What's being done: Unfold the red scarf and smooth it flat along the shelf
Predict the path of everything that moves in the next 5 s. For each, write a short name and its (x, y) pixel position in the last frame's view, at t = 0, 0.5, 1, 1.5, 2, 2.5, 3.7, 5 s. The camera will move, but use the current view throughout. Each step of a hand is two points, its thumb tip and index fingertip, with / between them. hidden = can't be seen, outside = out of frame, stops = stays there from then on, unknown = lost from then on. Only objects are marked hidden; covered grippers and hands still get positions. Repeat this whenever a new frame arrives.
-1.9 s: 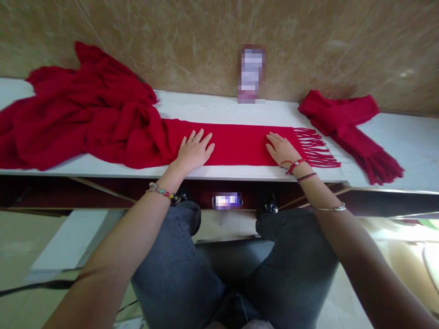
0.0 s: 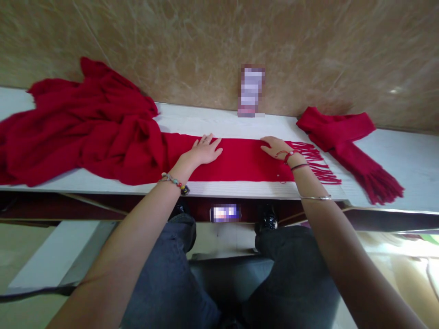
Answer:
long red fringed scarf: (176, 154) (176, 151) (172, 150) (174, 153) (173, 153) (176, 148) (181, 151) (209, 148)
left hand: (221, 148)/(218, 139) (221, 149)/(218, 139) (211, 142)/(216, 135) (218, 147)/(212, 137) (221, 148)/(223, 135) (237, 143)/(241, 137) (247, 139)/(248, 136) (291, 139)/(294, 132)
right hand: (261, 147)/(258, 141) (265, 154)/(262, 146) (268, 144)/(262, 136) (244, 156)/(242, 145) (253, 172)/(250, 164) (258, 176)/(252, 175) (263, 177)/(260, 180) (309, 175)/(299, 164)

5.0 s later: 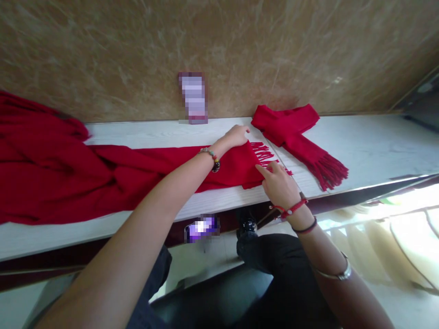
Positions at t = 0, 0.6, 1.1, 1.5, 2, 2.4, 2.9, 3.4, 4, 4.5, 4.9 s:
long red fringed scarf: (154, 169) (152, 174) (150, 178) (152, 180) (151, 181) (154, 181) stops
left hand: (246, 141)/(249, 134) (223, 176)/(232, 177) (224, 187)/(236, 179) (231, 182)/(238, 179) (250, 196)/(244, 177) (243, 194)/(243, 176) (241, 171)/(236, 155) (245, 176)/(235, 155) (247, 180)/(236, 160) (246, 189)/(242, 165) (246, 179)/(242, 161)
right hand: (265, 177)/(256, 167) (263, 176)/(249, 169) (262, 180)/(249, 174) (258, 178)/(246, 176) (258, 182)/(248, 182) (259, 191)/(252, 190) (244, 156)/(240, 146) (248, 155)/(246, 145) (246, 163)/(243, 152) (248, 162)/(246, 152) (252, 160)/(249, 148)

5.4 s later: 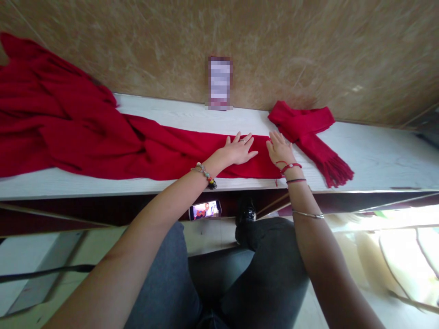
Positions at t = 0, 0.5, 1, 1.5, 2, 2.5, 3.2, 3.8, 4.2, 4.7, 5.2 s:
long red fringed scarf: (176, 154) (176, 154) (173, 149) (168, 146) (168, 150) (164, 150) (163, 151) (158, 152) (157, 154) (156, 156) (158, 147)
left hand: (257, 154)/(253, 139) (254, 155)/(249, 140) (188, 160)/(189, 144) (133, 147)/(122, 138) (137, 138)/(128, 125) (148, 140)/(149, 126) (180, 148)/(188, 149) (168, 165)/(182, 164) (164, 170)/(180, 171) (160, 178)/(175, 181) (155, 154)/(175, 153)
right hand: (267, 143)/(266, 133) (260, 146)/(259, 136) (247, 153)/(245, 144) (256, 149)/(254, 141) (245, 150)/(240, 143) (234, 163)/(228, 157) (238, 164)/(227, 165) (241, 168)/(231, 170) (242, 169)/(234, 172) (244, 172)/(237, 174) (237, 167)/(230, 167)

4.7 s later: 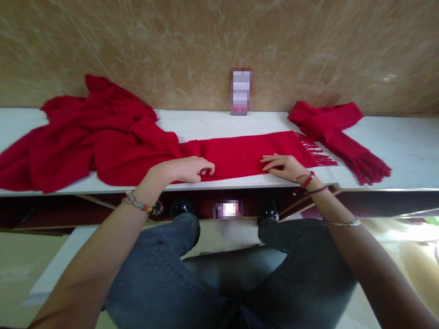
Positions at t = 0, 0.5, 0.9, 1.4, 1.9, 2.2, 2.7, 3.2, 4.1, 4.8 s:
left hand: (196, 175)/(208, 178) (190, 156)/(205, 155) (190, 154)/(200, 157) (191, 167)/(200, 170) (229, 169)/(236, 160) (228, 165)/(235, 160) (232, 155)/(234, 145) stops
right hand: (269, 169)/(262, 172) (261, 165)/(254, 166) (261, 162)/(257, 162) (263, 168)/(256, 170) (254, 174)/(245, 164) (255, 166)/(248, 155) (245, 157)/(243, 147) (263, 147)/(263, 136) (291, 150)/(290, 142) (253, 148)/(252, 140)

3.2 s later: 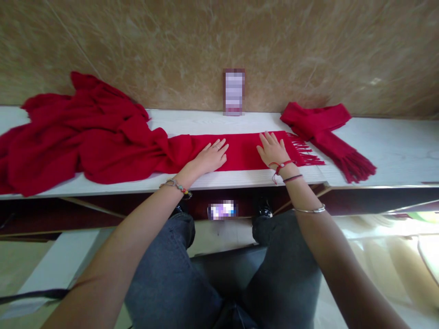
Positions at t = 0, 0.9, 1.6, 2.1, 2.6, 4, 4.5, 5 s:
right hand: (256, 148)/(256, 137) (284, 151)/(282, 143) (247, 149)/(245, 141) (272, 146)/(274, 136) (231, 161)/(229, 150) (259, 153)/(259, 144) (256, 147)/(255, 138) (221, 163)/(215, 154)

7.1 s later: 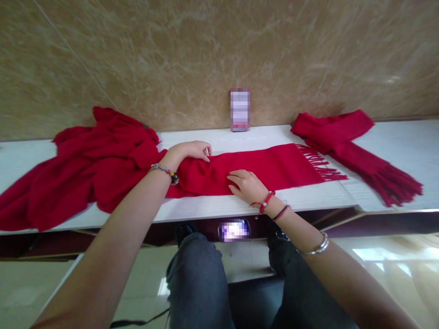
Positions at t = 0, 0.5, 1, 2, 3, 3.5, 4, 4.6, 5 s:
left hand: (209, 159)/(210, 156) (208, 151)/(211, 153) (203, 159)/(207, 158) (206, 167)/(208, 164) (208, 166)/(211, 165) (214, 182)/(219, 172) (224, 163)/(224, 154) stops
right hand: (230, 185)/(225, 179) (231, 185)/(226, 179) (232, 184)/(226, 179) (229, 189)/(224, 182) (232, 191)/(226, 181) (240, 178)/(235, 169) (229, 166)/(228, 156) (242, 160)/(241, 149) (243, 160)/(242, 152)

